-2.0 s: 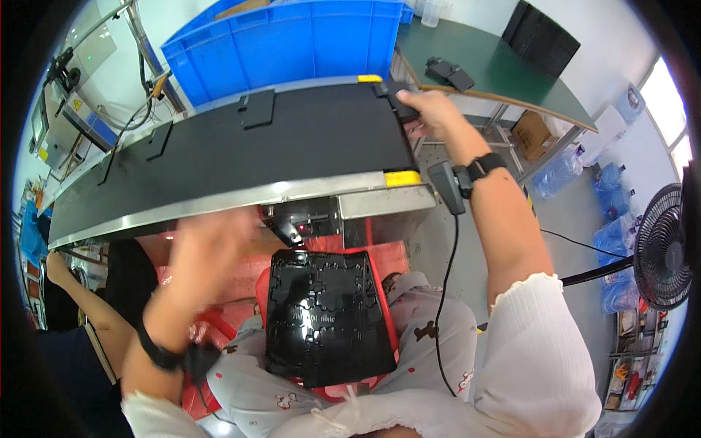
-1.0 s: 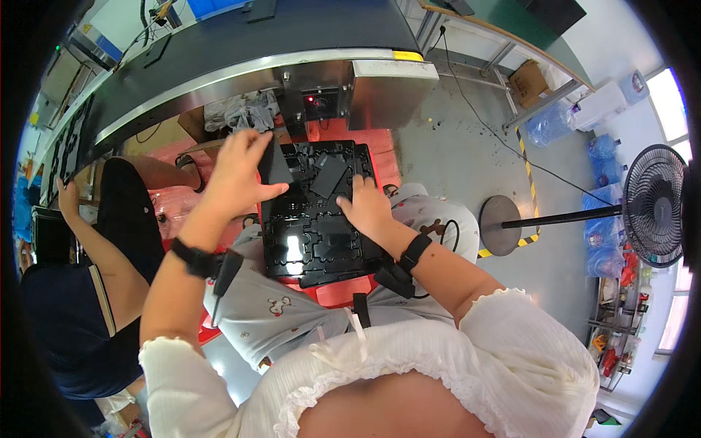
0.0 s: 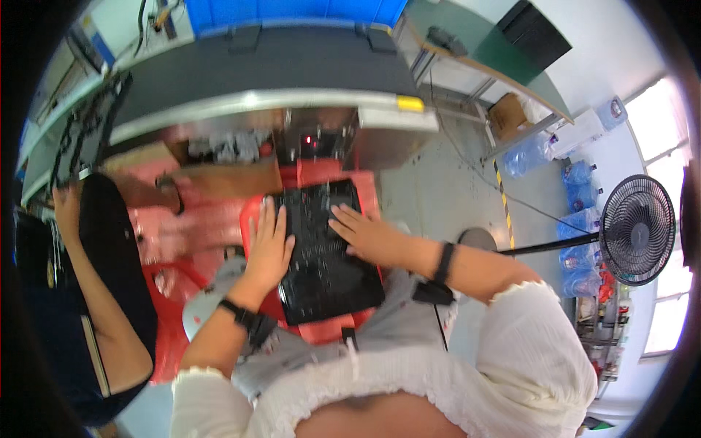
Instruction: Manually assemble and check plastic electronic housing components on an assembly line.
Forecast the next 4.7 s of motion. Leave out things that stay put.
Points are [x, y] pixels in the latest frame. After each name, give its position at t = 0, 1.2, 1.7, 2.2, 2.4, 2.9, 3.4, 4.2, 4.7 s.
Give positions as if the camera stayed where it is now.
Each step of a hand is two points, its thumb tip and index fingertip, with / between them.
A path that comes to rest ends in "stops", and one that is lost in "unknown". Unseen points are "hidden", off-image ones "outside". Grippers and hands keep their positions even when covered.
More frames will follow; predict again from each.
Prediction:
black plastic housing: [342, 207] [340, 221] [340, 221] [340, 221] [339, 233] [340, 217] [341, 231] stops
black plastic housing: hidden [291, 228] [291, 228] [291, 228] [291, 238] [292, 234] [292, 251] [301, 258] [301, 258]
black plastic housing: [379, 39] [379, 274] [356, 274] [359, 293] stops
black plastic housing: [244, 38] [351, 146] [314, 301] [316, 312] stops
left hand: [288, 233]/[282, 202] [347, 172]/[343, 103] [317, 302]/[308, 269] [300, 298]/[288, 272] [294, 272]/[291, 246] [284, 252]/[293, 232] [289, 254]/[293, 227] [280, 272]/[271, 266] [280, 258]/[267, 252]
right hand: [355, 236]/[336, 214] [374, 274]/[367, 262] [356, 290]/[349, 274] [367, 286]/[377, 269] [353, 253]/[363, 229] [360, 242]/[345, 230] [357, 238]/[363, 219] [364, 274]/[376, 272] [360, 266]/[374, 278]

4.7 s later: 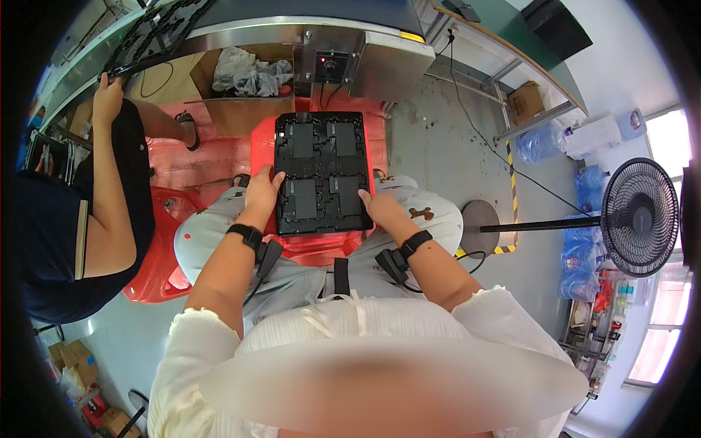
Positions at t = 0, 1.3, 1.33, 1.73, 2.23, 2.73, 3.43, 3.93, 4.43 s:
black molded tray: [322, 172] [363, 179] [363, 179] hidden hidden hidden hidden hidden hidden
black molded tray: [157, 31] [298, 187] [305, 182] [324, 173] [324, 175] [320, 176] [313, 181] stops
left hand: [283, 174]/[271, 169] [250, 191]/[256, 188] [253, 191]/[257, 188] [276, 192]/[271, 189] [272, 190]/[264, 201] [270, 193]/[262, 201] [269, 201]/[263, 208] [211, 213]/[201, 211] [209, 213]/[196, 216]
right hand: [358, 193]/[371, 212] [375, 184]/[371, 198] [372, 183]/[370, 195] [358, 200]/[379, 190] [350, 207]/[371, 203] [350, 208]/[379, 193] [351, 225]/[366, 196] [401, 196]/[400, 174] outside

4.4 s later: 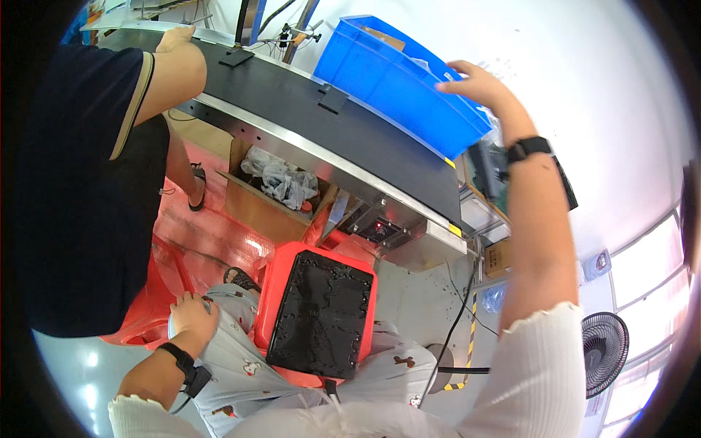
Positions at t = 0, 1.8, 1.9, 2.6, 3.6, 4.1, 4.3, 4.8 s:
black plastic housing: [235, 57] [373, 121] [374, 124] [432, 157] [358, 291] stops
black plastic housing: hidden [285, 75] [285, 75] [285, 75] [378, 139] [298, 343] [294, 337] [299, 340]
left hand: [213, 306]/[195, 299] [213, 302]/[196, 297] [213, 302]/[197, 298] [288, 209]/[293, 197] [391, 164]/[399, 138] [301, 364]/[319, 330] [292, 358]/[306, 331] [293, 355]/[308, 333]
right hand: [435, 90]/[444, 66] [373, 123]/[383, 95] [378, 129]/[387, 101] [426, 176]/[425, 149] [338, 323]/[340, 301] [338, 325]/[341, 299] [368, 299]/[365, 275] [410, 156]/[415, 132]

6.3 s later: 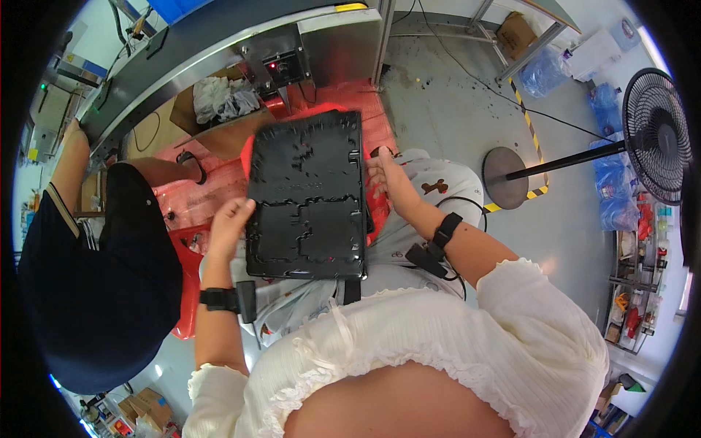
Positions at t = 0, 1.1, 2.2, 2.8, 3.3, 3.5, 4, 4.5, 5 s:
black plastic housing: [156, 44] [156, 44] [321, 132] [326, 138] [325, 144] stops
black plastic housing: [103, 94] [103, 94] [211, 24] [282, 154] stops
black plastic housing: hidden [93, 87] [93, 87] [93, 87] [93, 87] outside [292, 88] [345, 197] [346, 215]
black plastic housing: hidden hidden [113, 67] [113, 67] [113, 67] [113, 67] [173, 124] [244, 181] [301, 223]
left hand: [251, 202]/[254, 203] [207, 133]/[203, 120] [229, 29]/[212, 10] [300, 171]/[291, 145] [266, 156]/[262, 129] [181, 75]/[179, 49] [196, 22]/[193, 8] [233, 36]/[215, 18] [319, 238]/[309, 200]
right hand: [369, 159]/[364, 170] [333, 100]/[330, 90] [319, 149]/[311, 133] [328, 192]/[325, 161] [266, 71]/[256, 56] outside outside [353, 219]/[340, 195] [359, 241]/[343, 213]

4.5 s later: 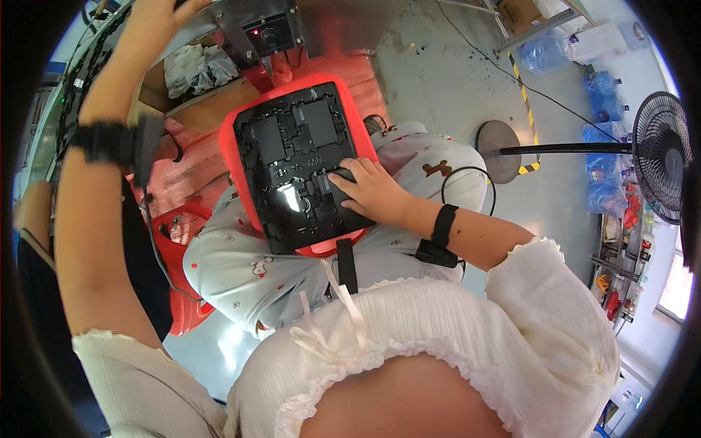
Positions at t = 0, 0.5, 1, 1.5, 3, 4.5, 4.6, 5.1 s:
black plastic housing: [342, 184] [342, 201] [339, 190] hidden hidden hidden hidden hidden
black plastic housing: [226, 187] [296, 222] [285, 225] hidden hidden hidden hidden hidden
black molded tray: [88, 66] [88, 66] [88, 66] [230, 179] [302, 167] stops
left hand: outside [312, 227]/[300, 186] [299, 216]/[288, 184] [199, 199]/[209, 182] [214, 236]/[198, 232] [114, 37]/[114, 28] outside outside
right hand: [349, 205]/[335, 179] [355, 228]/[338, 199] [261, 68]/[224, 20] [274, 285]/[251, 251] [343, 136]/[335, 108] [319, 131]/[317, 98] [315, 148]/[312, 115] [313, 163]/[311, 125]

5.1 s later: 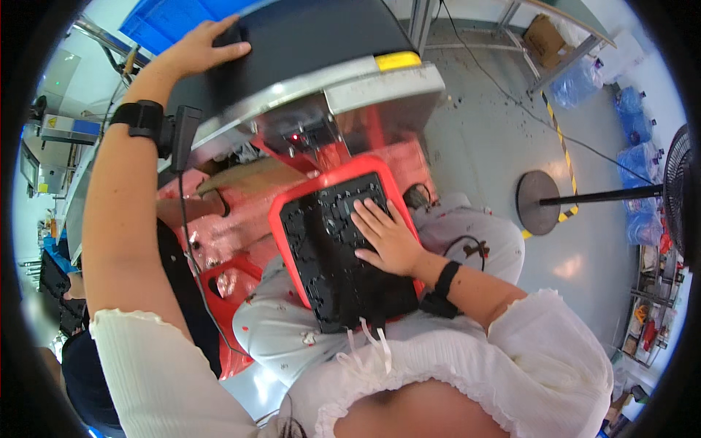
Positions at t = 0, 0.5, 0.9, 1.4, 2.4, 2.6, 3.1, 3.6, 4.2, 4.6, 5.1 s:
black plastic housing: [228, 38] [312, 240] [313, 228] [315, 232] [315, 232] [315, 232] [315, 232] hidden hidden hidden hidden
black plastic housing: [80, 196] [80, 196] [80, 196] [256, 18] [384, 269] [383, 273] [385, 276] hidden hidden hidden hidden
black plastic housing: hidden [106, 162] [106, 162] [106, 162] [325, 296] [335, 297] [335, 292] hidden hidden hidden hidden
black molded tray: hidden [84, 229] [84, 229] [84, 229] [84, 229] [84, 229] [84, 229] [282, 218] [354, 246] [349, 248] [345, 264]
left hand: [243, 48]/[233, 19] [330, 261]/[309, 214] [335, 248]/[322, 219] [129, 105]/[124, 89] [323, 291]/[309, 246] [352, 313]/[343, 279] [350, 298]/[337, 273] [253, 301]/[269, 274] [328, 305]/[309, 276] [325, 307]/[319, 289] [272, 318]/[258, 309]
right hand: [360, 253]/[357, 216] [361, 246]/[354, 209] [235, 142]/[217, 107] [276, 19]/outside [400, 311]/[383, 298] [400, 314]/[378, 294] [249, 195]/[206, 152] [317, 329]/[297, 314] [382, 311]/[354, 290] [376, 316]/[350, 294] [404, 258]/[403, 237]

